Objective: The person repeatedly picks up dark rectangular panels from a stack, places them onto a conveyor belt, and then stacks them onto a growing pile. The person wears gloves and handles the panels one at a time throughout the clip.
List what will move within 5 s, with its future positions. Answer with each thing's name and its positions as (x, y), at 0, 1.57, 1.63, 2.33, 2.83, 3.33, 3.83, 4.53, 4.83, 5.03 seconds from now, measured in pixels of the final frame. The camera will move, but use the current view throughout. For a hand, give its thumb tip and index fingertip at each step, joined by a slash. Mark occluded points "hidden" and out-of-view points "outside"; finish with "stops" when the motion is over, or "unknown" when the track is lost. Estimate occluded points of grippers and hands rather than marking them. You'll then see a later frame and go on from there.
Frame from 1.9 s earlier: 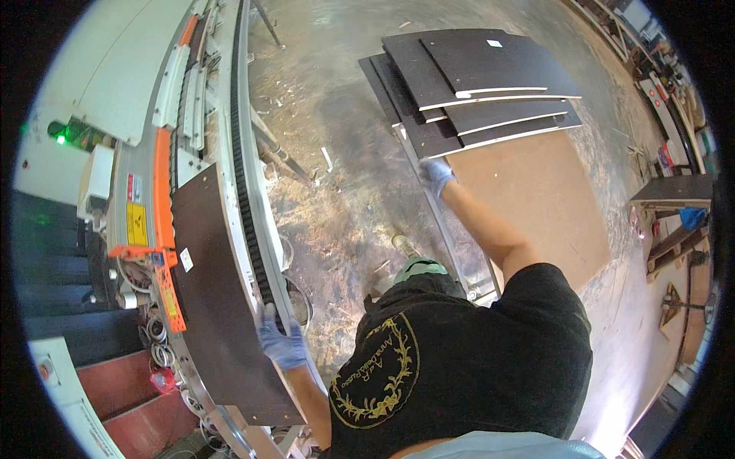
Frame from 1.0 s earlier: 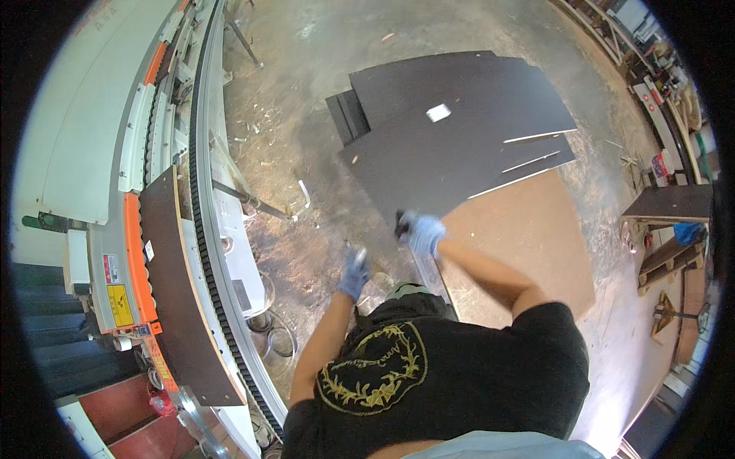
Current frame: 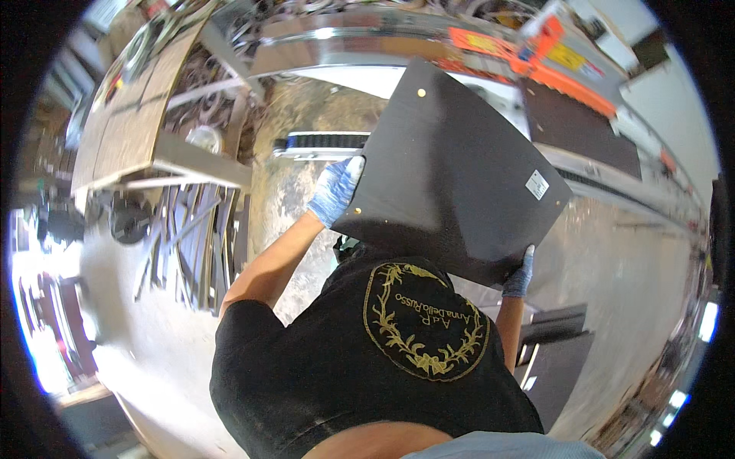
small dark panel with drilled holes: (454, 178) (411, 81) (416, 79) (450, 85) (496, 100) (611, 155) stops
long dark notched panel: (558, 376) (558, 376) (558, 376) (558, 376) (558, 376) (548, 406) (530, 383) (513, 222) (391, 154) (359, 133)
left hand: (364, 165)/(367, 169) (330, 81)/(346, 86) (332, 81)/(348, 86) (367, 76)/(388, 84) (421, 67)/(425, 81) (464, 155)/(463, 155) (499, 274)/(489, 273) (325, 116)/(327, 121) (208, 144)/(219, 146) (196, 148)/(210, 148)
right hand: (533, 248)/(521, 238) (429, 117)/(433, 120) (431, 115)/(435, 117) (475, 112)/(468, 113) (528, 178)/(522, 174) (532, 350)/(527, 342) (472, 319)/(463, 313) (515, 313)/(509, 294) (466, 226)/(451, 211) (436, 190)/(424, 179)

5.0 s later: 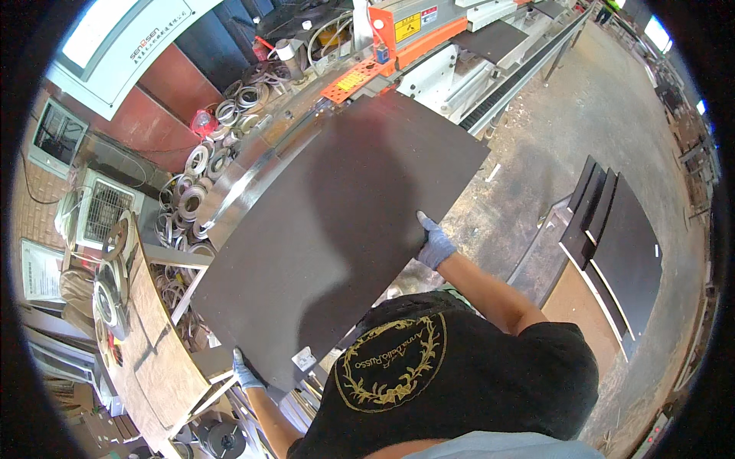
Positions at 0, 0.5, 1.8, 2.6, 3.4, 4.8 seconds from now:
long dark notched panel: (339, 235) (314, 216) (334, 188) (404, 150) (539, 22) (539, 22)
wide dark square panel: (629, 252) (629, 252) (629, 252) (629, 252) (617, 257) (377, 220)
left hand: (234, 348)/(244, 339) (220, 322)/(228, 316) (224, 303)/(236, 299) (273, 249)/(265, 242) (470, 226)/(472, 216) (281, 306)/(290, 305)
right hand: (423, 214)/(407, 215) (380, 234)/(397, 216) (371, 227)/(403, 205) (540, 228)/(548, 233) (555, 271)/(544, 278) (472, 257)/(457, 253)

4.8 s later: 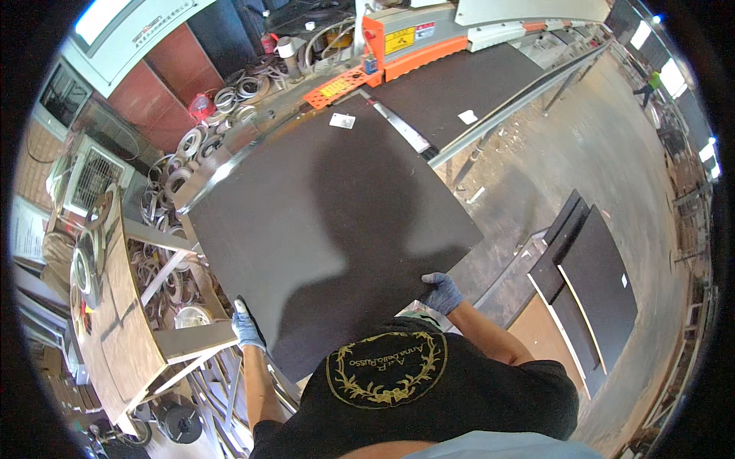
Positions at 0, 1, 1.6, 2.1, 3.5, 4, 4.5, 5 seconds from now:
wide dark square panel: (333, 229) (314, 183) (332, 157) (342, 153) (539, 118) stops
dark rectangular panel with white label: (599, 281) (599, 281) (599, 281) (599, 281) (606, 284) (579, 296) (544, 279) (481, 238)
left hand: (237, 299)/(247, 298) (266, 305)/(282, 302) (268, 301)/(283, 298) (270, 300)/(285, 299) (333, 267)/(344, 267) (466, 271)/(462, 275) (475, 244)/(464, 245) (341, 233)/(338, 230)
right hand: (427, 277)/(413, 272) (384, 273)/(385, 273) (384, 269)/(387, 263) (386, 271)/(387, 262) (562, 268)/(555, 269) (503, 306)/(495, 300) (536, 349)/(531, 337) (503, 314)/(489, 303)

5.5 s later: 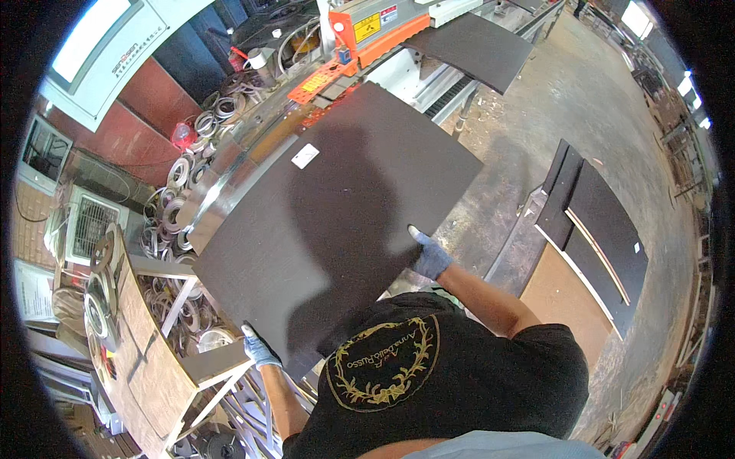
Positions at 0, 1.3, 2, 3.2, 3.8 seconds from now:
dark rectangular panel with white label: (339, 224) (250, 199) (272, 201) (265, 203) (262, 189)
left hand: (244, 323)/(254, 319) (315, 293)/(295, 264) (233, 310)/(225, 306) (253, 329)/(258, 326) (260, 314)/(268, 311)
right hand: (412, 226)/(398, 229) (367, 197)/(359, 200) (430, 134)/(430, 133) (372, 195)/(381, 188) (379, 170)/(390, 167)

